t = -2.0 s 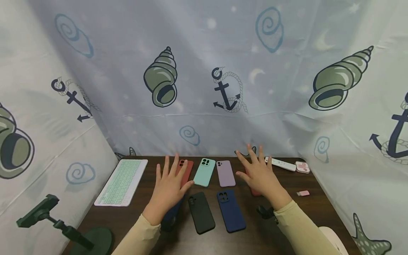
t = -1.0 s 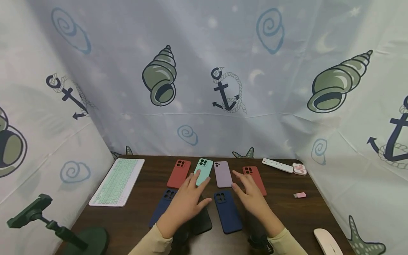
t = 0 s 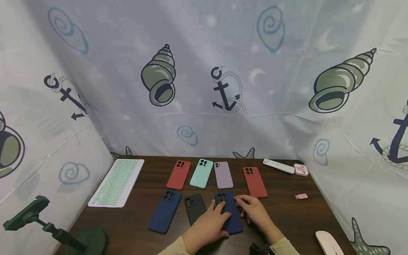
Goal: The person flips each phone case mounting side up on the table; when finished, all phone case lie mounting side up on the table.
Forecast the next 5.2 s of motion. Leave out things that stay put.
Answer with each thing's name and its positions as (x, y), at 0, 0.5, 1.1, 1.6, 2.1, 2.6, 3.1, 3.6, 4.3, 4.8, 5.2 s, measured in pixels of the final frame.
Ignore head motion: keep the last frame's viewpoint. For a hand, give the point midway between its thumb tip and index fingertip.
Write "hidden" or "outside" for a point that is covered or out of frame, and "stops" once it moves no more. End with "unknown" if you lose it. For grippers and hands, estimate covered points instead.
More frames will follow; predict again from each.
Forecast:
left hand: (226, 224) (225, 224) (228, 210) (228, 206) (224, 207) (217, 209) (218, 211) (216, 210) (199, 197) (189, 197) (188, 203)
right hand: (230, 198) (230, 198) (229, 199) (228, 197) (225, 201) (228, 200) (230, 198) (230, 198) (206, 196) (200, 194) (199, 198)

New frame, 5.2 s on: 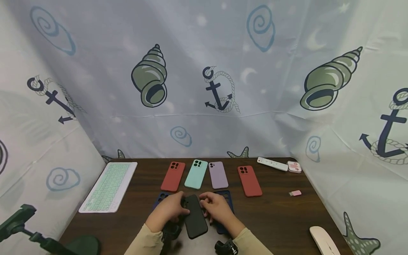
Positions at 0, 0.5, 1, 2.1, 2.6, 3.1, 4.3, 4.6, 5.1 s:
left hand: (183, 204) (185, 203) (187, 203) (195, 196) (194, 196) (189, 196) (179, 200) stops

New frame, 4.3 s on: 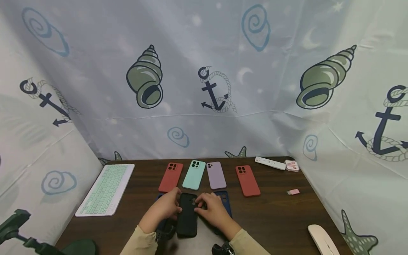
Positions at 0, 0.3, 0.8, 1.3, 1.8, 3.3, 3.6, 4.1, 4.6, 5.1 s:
navy blue phone case: (157, 208) (157, 208) (157, 208) (157, 208) (157, 208) (157, 217) (157, 217) (157, 216) (158, 215) (163, 219)
left hand: (177, 201) (177, 202) (177, 203) (182, 196) (161, 196) (152, 201) (151, 202) (152, 201) (155, 197) (163, 207)
right hand: (190, 205) (190, 205) (190, 204) (188, 198) (170, 206) (166, 209) (165, 209) (164, 208) (163, 206) (163, 211)

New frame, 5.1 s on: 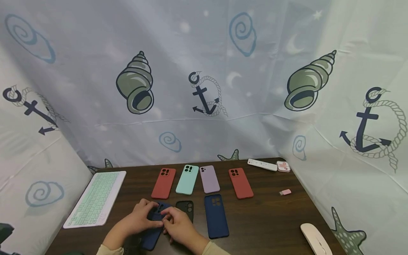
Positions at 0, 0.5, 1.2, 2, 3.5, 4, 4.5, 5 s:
left hand: (156, 214) (157, 220) (154, 213) (145, 206) (154, 188) (155, 185) (156, 189) (157, 190)
right hand: (156, 217) (157, 219) (159, 215) (155, 220) (163, 195) stops

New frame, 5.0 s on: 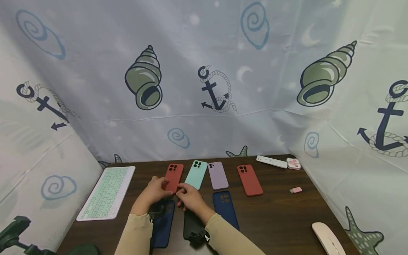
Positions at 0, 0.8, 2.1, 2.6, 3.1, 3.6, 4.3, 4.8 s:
left hand: (166, 186) (165, 182) (158, 180) (156, 186) (157, 188) (165, 179) (186, 179) (188, 184)
right hand: (172, 189) (170, 187) (168, 191) (168, 191) (168, 191) (171, 187) (196, 180) (193, 186)

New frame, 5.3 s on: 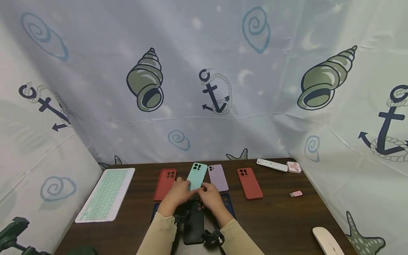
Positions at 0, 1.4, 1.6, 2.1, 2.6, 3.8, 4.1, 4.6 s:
left hand: (189, 187) (186, 183) (186, 182) (186, 181) (179, 179) (188, 180) (199, 178) (209, 179)
right hand: (192, 187) (191, 181) (191, 181) (191, 185) (191, 186) (194, 181) (205, 176) (221, 175)

